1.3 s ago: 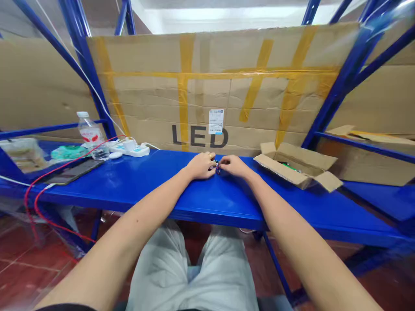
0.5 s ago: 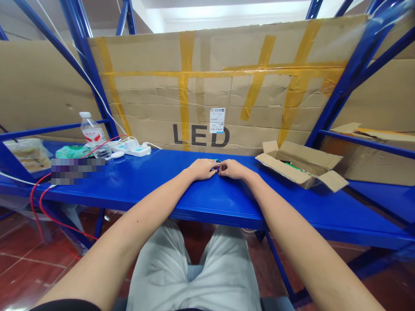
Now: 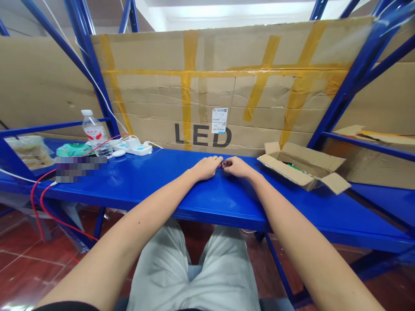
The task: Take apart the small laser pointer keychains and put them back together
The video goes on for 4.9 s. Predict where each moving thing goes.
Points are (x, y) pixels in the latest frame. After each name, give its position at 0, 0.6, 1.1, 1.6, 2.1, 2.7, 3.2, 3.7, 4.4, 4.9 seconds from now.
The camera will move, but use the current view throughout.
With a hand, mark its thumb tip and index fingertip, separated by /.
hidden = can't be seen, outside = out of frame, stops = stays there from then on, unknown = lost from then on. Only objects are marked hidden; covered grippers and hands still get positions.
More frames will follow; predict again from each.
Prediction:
red laser pointer body: hidden hidden hidden hidden hidden (215, 167) (215, 168) (209, 164) (207, 171) (205, 175)
left hand: (215, 166)/(220, 166) (220, 163)/(221, 163) (220, 164)/(220, 166) (215, 169)/(215, 172) (212, 167)/(215, 166) (213, 172)/(215, 174) (212, 174)/(215, 175) (214, 169)/(214, 165) (205, 170)/(204, 168) (210, 173)/(207, 170)
right hand: (226, 170)/(225, 169) (223, 165)/(226, 169) (223, 166)/(224, 170) (227, 168)/(228, 171) (227, 168)/(226, 169) (221, 174)/(220, 174) (218, 175)/(220, 175) (218, 171)/(218, 171) (222, 171)/(224, 173) (223, 166)/(222, 168)

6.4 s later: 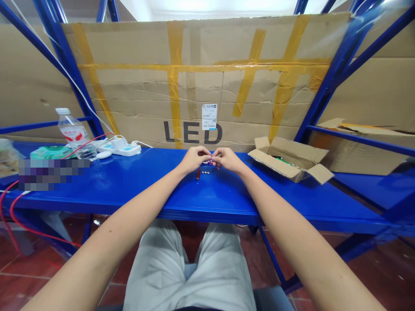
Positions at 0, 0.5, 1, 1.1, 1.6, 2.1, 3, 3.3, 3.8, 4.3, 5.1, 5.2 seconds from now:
right hand: (210, 159)/(213, 159) (209, 159)/(214, 156) (210, 163)/(215, 162) (211, 162)/(214, 162) (208, 163)/(213, 162) (207, 160)/(213, 157) (209, 159)/(211, 159) (209, 160)/(212, 160) (209, 157)/(216, 150) (208, 157)/(212, 155) (214, 158)/(211, 159) (213, 160)/(211, 161)

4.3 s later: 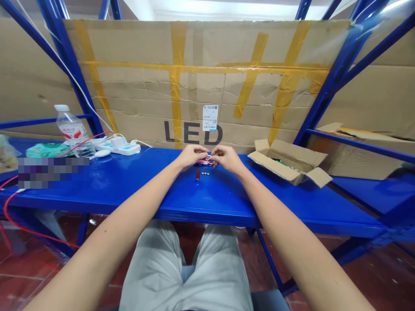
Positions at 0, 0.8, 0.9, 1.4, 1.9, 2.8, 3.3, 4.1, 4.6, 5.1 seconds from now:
left hand: (209, 155)/(209, 153) (208, 156)/(209, 155) (209, 157)/(210, 156) (212, 157)/(212, 155) (199, 155)/(198, 158) (200, 166)/(200, 168) (200, 167)/(200, 170) (206, 172)/(208, 175) (207, 172)/(210, 176) (198, 158)/(201, 160)
right hand: (209, 158)/(213, 156) (214, 159)/(211, 160) (213, 161)/(211, 162) (210, 161)/(215, 151) (220, 168)/(219, 167) (221, 176)/(219, 176) (220, 176)/(218, 175) (220, 175)/(218, 175) stops

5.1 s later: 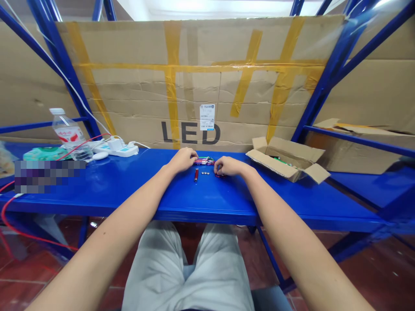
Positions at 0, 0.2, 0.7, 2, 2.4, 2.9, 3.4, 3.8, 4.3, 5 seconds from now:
blue laser pointer body: hidden hidden hidden hidden hidden hidden (207, 163) (207, 164) (206, 163) (198, 170)
left hand: (196, 158)/(199, 160) (199, 161)/(201, 162) (205, 166)/(202, 165) (207, 163)/(208, 165) (205, 168)/(205, 171) (203, 165)/(204, 166) (203, 168)/(208, 169) (203, 169)/(206, 172) (204, 166)/(207, 168) (191, 169)/(185, 169)
right hand: (221, 173)/(216, 175) (221, 168)/(216, 169) (219, 164)/(213, 165) (214, 164)/(213, 164) (215, 167)/(215, 166) (212, 163)/(210, 164) stops

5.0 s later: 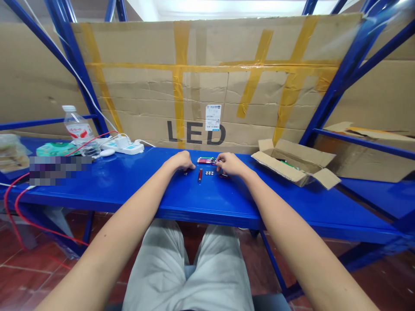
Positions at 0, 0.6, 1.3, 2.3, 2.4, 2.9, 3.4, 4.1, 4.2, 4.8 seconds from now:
blue laser pointer body: (202, 170) (194, 175) (197, 175) (197, 176) (197, 176) (195, 178) (196, 178) stops
left hand: (195, 169)/(189, 169) (202, 173)/(197, 170) (202, 163)/(196, 164) (195, 173)/(197, 171) (195, 173)/(197, 171) (195, 173)/(196, 171) (195, 174)/(197, 171) (196, 174)/(198, 173) (197, 174)/(198, 174) (200, 173)/(197, 171)
right hand: (216, 164)/(215, 165) (216, 166)/(215, 167) (215, 164)/(215, 166) (206, 169)/(205, 170) (205, 167)/(205, 169) (206, 169)/(204, 171) (207, 170)/(204, 172) (203, 170)/(203, 171) (202, 170)/(203, 171) (204, 166)/(205, 169)

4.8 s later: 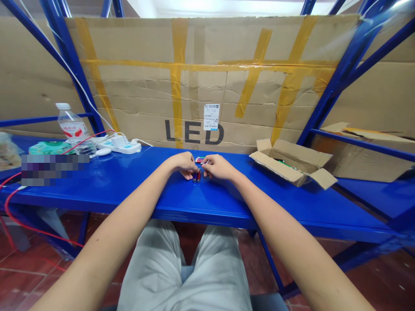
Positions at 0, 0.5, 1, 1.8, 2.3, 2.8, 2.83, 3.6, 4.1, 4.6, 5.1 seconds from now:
magenta laser pointer body: (202, 162) (207, 156) (208, 155) (209, 154) (195, 161) (195, 167) (195, 167) (195, 173) stops
magenta keychain end cap: hidden (211, 157) (212, 157) (212, 155) (224, 171) (222, 172) (222, 172) (222, 172) (223, 172) hidden hidden
left hand: (198, 172)/(195, 170) (208, 155)/(206, 156) (206, 152)/(207, 156) (208, 152)/(207, 150) (194, 162)/(196, 164) (195, 168)/(196, 169) (195, 168)/(196, 169) (197, 169)/(199, 169) (198, 169)/(199, 170) (204, 163)/(207, 164) (208, 160)/(209, 160)
right hand: (202, 166)/(203, 168) (207, 158)/(208, 161) (210, 157)/(210, 158) (208, 158)/(208, 156) (227, 169)/(226, 170) (225, 172)/(223, 173) (225, 172)/(223, 173) (227, 173)/(223, 173) (224, 170)/(223, 170) (215, 164)/(210, 165) (210, 161)/(210, 158)

